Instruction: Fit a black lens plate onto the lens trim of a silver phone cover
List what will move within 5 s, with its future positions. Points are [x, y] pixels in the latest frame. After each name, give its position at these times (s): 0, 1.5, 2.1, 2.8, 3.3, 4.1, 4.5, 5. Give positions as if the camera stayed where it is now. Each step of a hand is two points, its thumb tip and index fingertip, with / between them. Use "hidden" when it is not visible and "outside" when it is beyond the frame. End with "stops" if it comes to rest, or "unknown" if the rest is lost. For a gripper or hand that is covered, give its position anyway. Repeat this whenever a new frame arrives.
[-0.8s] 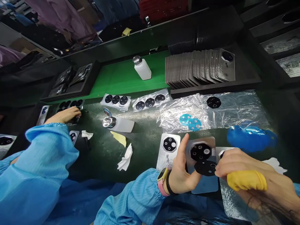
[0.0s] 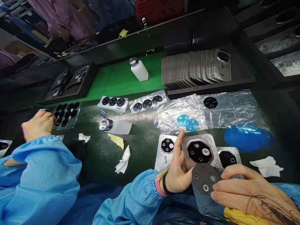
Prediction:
silver phone cover: [204, 170] [202, 170] [204, 174] [204, 175] [209, 180] [209, 180] [208, 178] [205, 175]
black lens plate: [205, 179] [208, 183] [209, 183] [210, 182] [208, 174] [206, 158] [207, 160] [215, 160]
left hand: [200, 168]/[178, 130] [206, 179]/[180, 144] [205, 174]/[175, 130] [203, 174]/[176, 131] [207, 175]/[188, 133] [208, 176]/[194, 134] [204, 166]/[192, 128] [204, 164]/[190, 127]
right hand: [231, 208]/[210, 199] [228, 198]/[215, 200] [237, 206]/[228, 224] [233, 202]/[216, 202] unknown

